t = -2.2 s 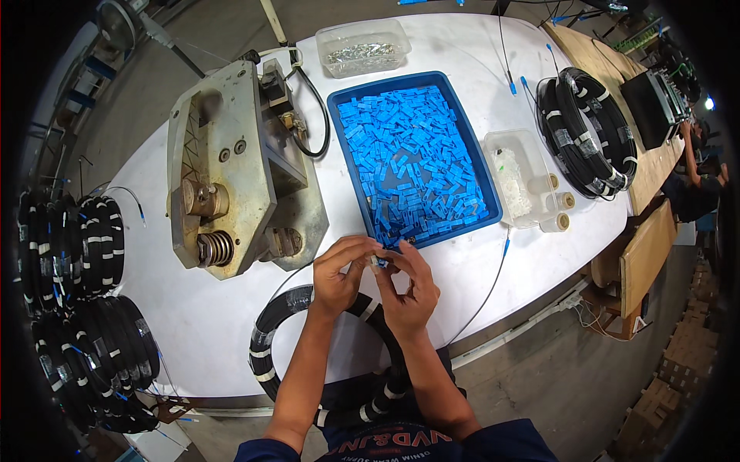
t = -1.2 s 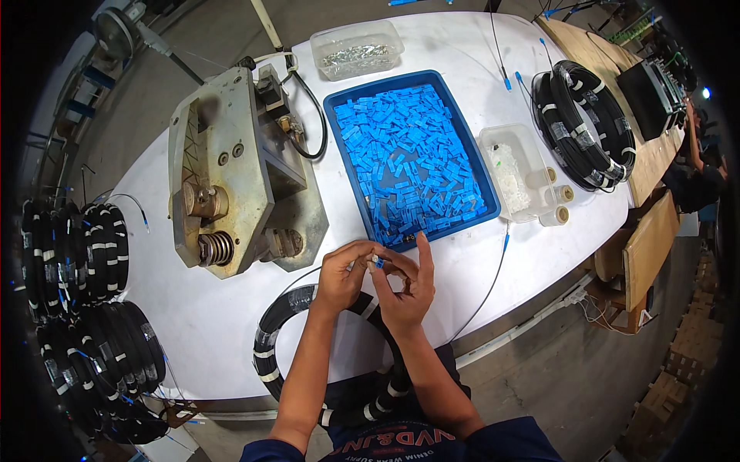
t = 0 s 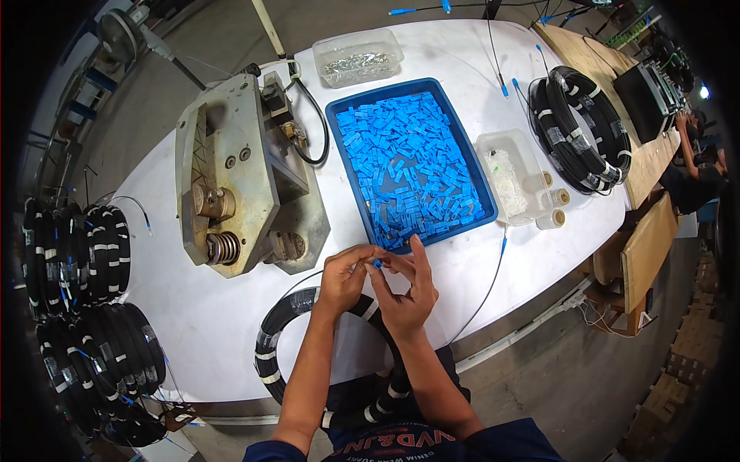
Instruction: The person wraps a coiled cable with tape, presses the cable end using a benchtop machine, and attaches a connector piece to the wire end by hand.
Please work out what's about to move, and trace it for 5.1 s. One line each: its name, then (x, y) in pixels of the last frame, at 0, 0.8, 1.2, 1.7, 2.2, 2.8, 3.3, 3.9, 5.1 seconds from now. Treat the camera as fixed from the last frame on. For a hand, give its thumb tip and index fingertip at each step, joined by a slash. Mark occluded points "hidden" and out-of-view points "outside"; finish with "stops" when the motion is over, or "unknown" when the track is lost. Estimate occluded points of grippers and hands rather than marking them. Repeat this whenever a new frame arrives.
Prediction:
blue connector piece: (377, 263) (362, 246) (366, 246) (357, 249) (362, 251) (369, 252) (375, 250) (358, 242) (354, 239)
left hand: (365, 260)/(379, 250) (364, 253)/(367, 245) (367, 257)/(369, 247) (350, 255)/(355, 238) (358, 257)/(365, 246) (366, 257)/(371, 249) (371, 255)/(378, 247) (353, 248)/(365, 243) (348, 240)/(354, 228)
right hand: (372, 268)/(415, 235) (368, 265)/(380, 249) (368, 263)/(369, 254) (365, 264)/(362, 260) (367, 265)/(363, 261) (374, 266)/(368, 261) (379, 264)/(372, 259) (368, 265)/(370, 255) (368, 258)/(369, 251)

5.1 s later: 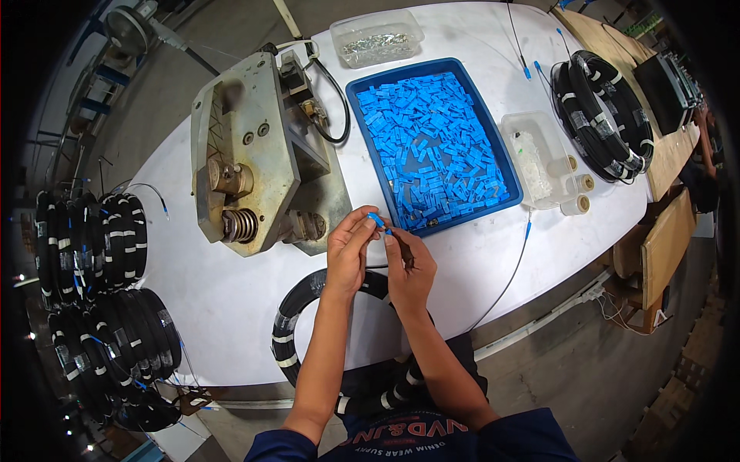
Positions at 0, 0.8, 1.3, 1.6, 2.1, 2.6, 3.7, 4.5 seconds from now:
blue connector piece: (377, 219) (378, 220) (383, 224) (383, 225) (383, 224) (382, 225) (388, 227) (391, 228)
left hand: (370, 221)/(377, 208) (368, 221)/(377, 208) (372, 223)/(381, 211) (373, 223)/(382, 212) (372, 223)/(380, 212) (372, 223)/(381, 213) (382, 227)/(387, 217) (383, 230)/(389, 220)

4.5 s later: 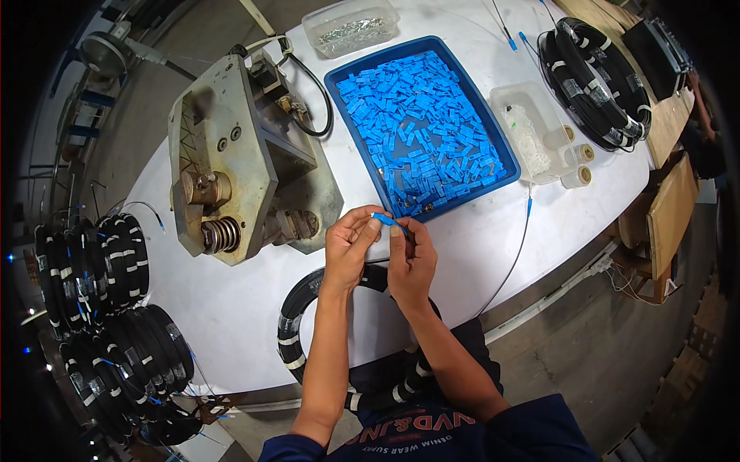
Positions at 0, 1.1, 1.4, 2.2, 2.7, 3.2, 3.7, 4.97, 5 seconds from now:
blue connector piece: (384, 218) (376, 213) (378, 216) (381, 216) (379, 214) (389, 212) (387, 216) (407, 229) (407, 229)
left hand: (376, 221)/(381, 210) (367, 212)/(377, 203) (370, 215)/(379, 206) (377, 218)/(385, 207) (371, 215)/(381, 203) (379, 222)/(389, 216) (385, 226)/(396, 224) (397, 240)/(398, 241) (397, 239)/(398, 240)
right hand: (393, 229)/(395, 224) (389, 229)/(390, 224) (388, 231)/(389, 226) (389, 232)/(390, 227) (389, 230)/(389, 223) (387, 230)/(387, 228) (398, 232)/(406, 225) (419, 227)/(413, 223) (417, 227)/(413, 224)

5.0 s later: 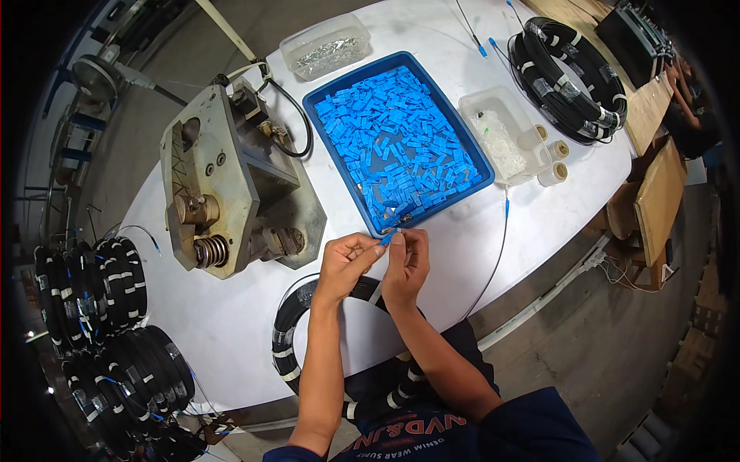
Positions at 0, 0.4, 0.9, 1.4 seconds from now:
right hand: (397, 237)/(393, 234) (393, 238)/(392, 235) (386, 239)/(389, 237) (379, 256)/(392, 242)

